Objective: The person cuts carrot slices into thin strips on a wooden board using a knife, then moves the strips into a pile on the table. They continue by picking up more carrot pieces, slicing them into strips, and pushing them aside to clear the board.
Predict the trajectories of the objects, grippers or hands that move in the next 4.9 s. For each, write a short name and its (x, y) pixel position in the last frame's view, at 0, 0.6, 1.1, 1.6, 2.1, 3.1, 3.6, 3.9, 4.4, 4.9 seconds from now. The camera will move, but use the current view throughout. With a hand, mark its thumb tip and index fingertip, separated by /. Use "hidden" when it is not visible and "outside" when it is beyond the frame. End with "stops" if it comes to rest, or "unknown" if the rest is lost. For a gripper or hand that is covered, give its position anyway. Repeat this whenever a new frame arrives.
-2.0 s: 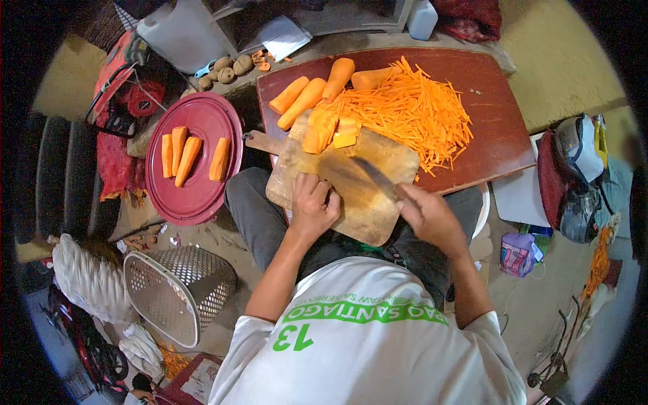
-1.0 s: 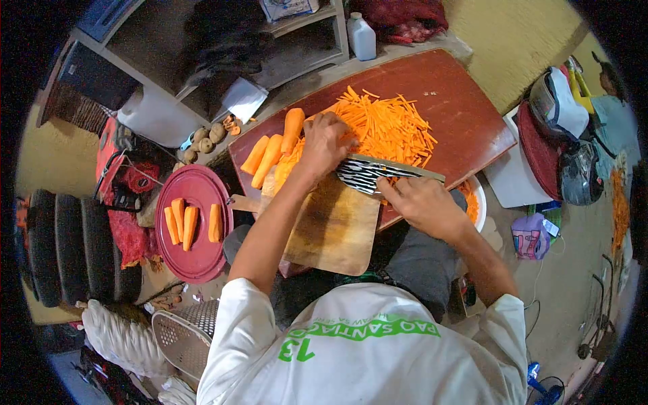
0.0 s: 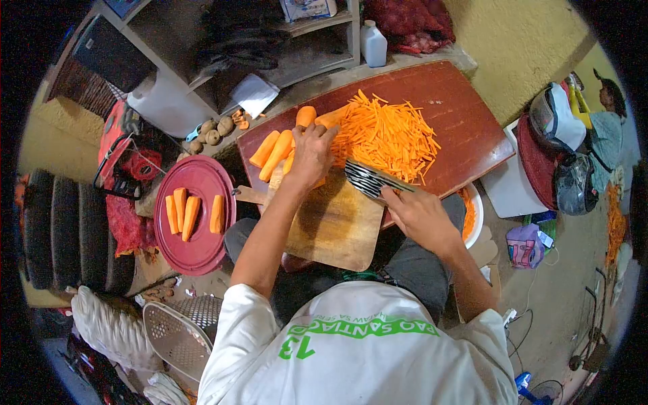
kitchen knife: (375, 181) (362, 205) (357, 219) (360, 223) (346, 223) (338, 220) (341, 223) (338, 222) stops
small stack of carrot slices: hidden hidden (317, 215) (322, 219) (333, 218) stops
left hand: (325, 151)/(335, 130) (311, 189)/(317, 175) (318, 223)/(316, 205) (323, 233)/(316, 212) (340, 234)/(336, 223) (335, 238)/(339, 222) (332, 240)/(335, 223) stops
right hand: (393, 213)/(387, 190) (374, 226)/(374, 217) (370, 240)/(369, 228) (373, 244)/(370, 231) (360, 242)/(356, 229) (350, 238)/(351, 227) (355, 241)/(356, 231) (350, 241)/(352, 231) (344, 240)/(344, 225) (347, 238)/(346, 226)

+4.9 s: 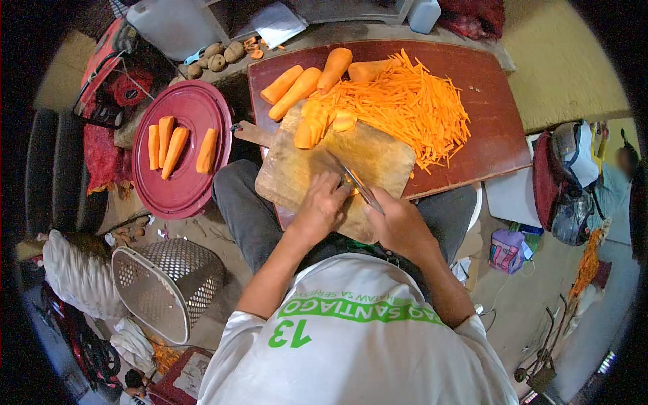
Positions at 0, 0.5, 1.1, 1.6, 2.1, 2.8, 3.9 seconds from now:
kitchen knife: (359, 185) (364, 198) (363, 198) (358, 190) (356, 189) (366, 196) (399, 155)
left hand: (342, 206)/(349, 188) (342, 204)/(348, 188) (341, 211)/(347, 190) (342, 210)/(346, 191) (341, 209)/(346, 192) (337, 200)/(335, 195) (369, 157)/(362, 147)
right hand: (370, 209)/(369, 193) (373, 223)/(375, 211) (372, 224)/(373, 212) (368, 217)/(369, 201) (367, 212)/(367, 196) (381, 227)/(381, 210) (418, 186)/(422, 172)

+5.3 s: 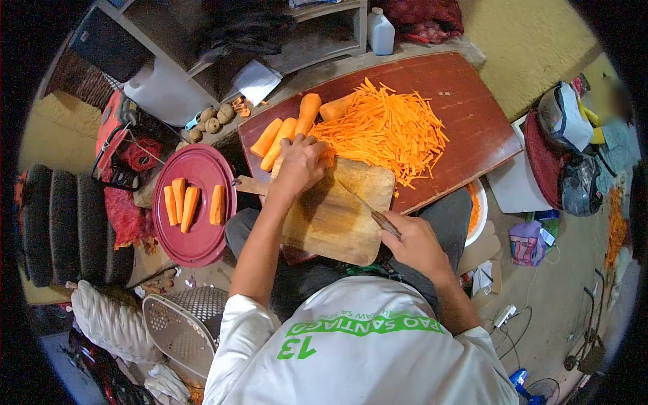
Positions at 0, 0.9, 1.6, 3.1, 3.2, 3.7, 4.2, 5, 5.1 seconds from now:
kitchen knife: (369, 209) (372, 207) (359, 229) (349, 221) (351, 223) (355, 232) (357, 241) (348, 235) (347, 237)
small stack of carrot slices: (326, 157) (329, 196) (335, 215) (338, 213) (338, 213) (337, 216) (335, 218) stops
left hand: (321, 163)/(324, 152) (329, 197)/(326, 190) (340, 237)/(343, 214) (340, 243)/(343, 221) (338, 242)/(343, 220) (336, 245)/(340, 223) (335, 244)/(338, 225) (333, 240)/(332, 228) (332, 240)/(332, 229)
right hand: (383, 234)/(382, 221) (380, 229)/(380, 217) (370, 250)/(369, 235) (359, 242)/(357, 225) (362, 244)/(359, 227) (363, 252)/(361, 236) (365, 265)/(364, 246) (357, 257)/(356, 238) (355, 258)/(353, 240)

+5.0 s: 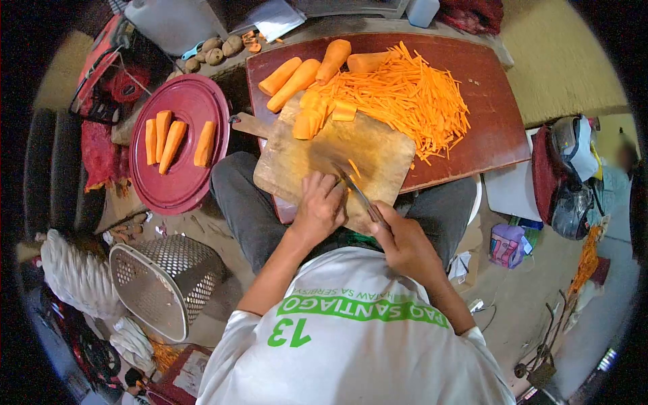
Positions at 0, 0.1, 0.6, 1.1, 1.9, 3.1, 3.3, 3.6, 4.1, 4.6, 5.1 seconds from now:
kitchen knife: (364, 200) (362, 203) (357, 192) (359, 204) (415, 129) (392, 169) (399, 163) (390, 177) (371, 175) (378, 194) (368, 185)
small stack of carrot slices: (344, 111) (344, 111) (344, 111) (344, 111) (344, 111) (351, 115) (354, 131) (344, 161) (349, 165) stops
left hand: (339, 202)/(343, 189) (339, 203)/(342, 190) (340, 200)/(341, 192) (328, 183)/(325, 178) (343, 179)/(340, 176) (339, 124)/(359, 102) (357, 138)/(357, 114) (351, 171)/(337, 150) (348, 179)/(346, 162) (343, 189)/(352, 167) (344, 186)/(351, 168)
right hand: (372, 227)/(371, 206) (368, 228)/(367, 207) (364, 213)/(363, 192) (377, 227)/(372, 209) (426, 156)/(425, 134) (399, 194)/(401, 172) (402, 193)/(404, 171) (396, 202)/(395, 179) (381, 199)/(377, 177) (388, 221)/(387, 202) (376, 207)/(377, 189)

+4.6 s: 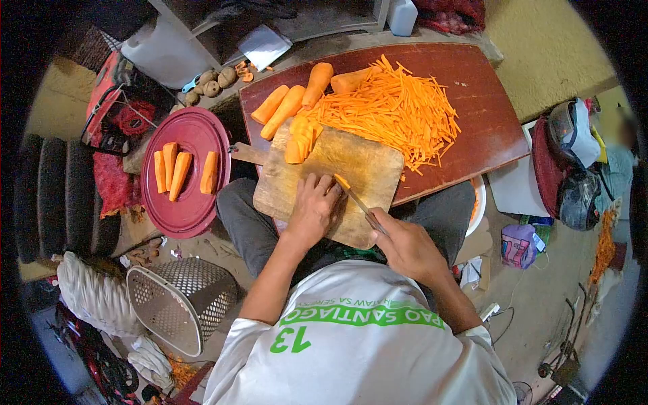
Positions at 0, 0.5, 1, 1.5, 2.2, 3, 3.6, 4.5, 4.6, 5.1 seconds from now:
kitchen knife: (364, 210) (355, 202) (345, 193) (348, 195) (340, 190) (350, 207) (336, 198) (337, 197) (346, 209) (346, 210)
left hand: (335, 207)/(341, 186) (335, 204)/(340, 187) (335, 205)/(341, 187) (334, 206)/(338, 189) (331, 213)/(336, 190) (329, 215)/(334, 192) (328, 212)/(332, 195) (330, 210)/(329, 198) stops
right hand: (375, 234)/(374, 216) (363, 222)/(364, 204) (353, 214)/(353, 196) (360, 217)/(360, 203) (350, 212)/(351, 197) (359, 231)/(359, 214) (344, 217)/(344, 199) (346, 217)/(346, 201) (356, 234)/(356, 216) (355, 232)/(354, 216)

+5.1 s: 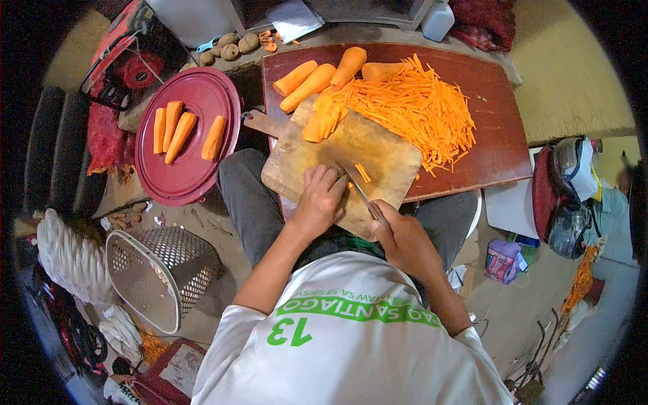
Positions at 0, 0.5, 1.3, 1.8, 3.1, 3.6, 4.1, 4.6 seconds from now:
kitchen knife: (366, 198) (363, 199) (359, 192) (374, 196) (383, 161) (429, 100) (445, 122) (451, 137)
left hand: (339, 201)/(344, 183) (339, 200)/(342, 186) (340, 197)/(342, 185) (339, 183)/(337, 178) (320, 194)/(314, 186) (325, 212)/(326, 202) (336, 203)/(332, 194) (439, 122)/(439, 95)
right hand: (373, 222)/(372, 206) (369, 223)/(371, 208) (371, 216)/(369, 203) (379, 221)/(381, 201) (402, 187)/(397, 173) (442, 121)/(439, 109) (463, 126)/(451, 124) (446, 170)/(448, 143)

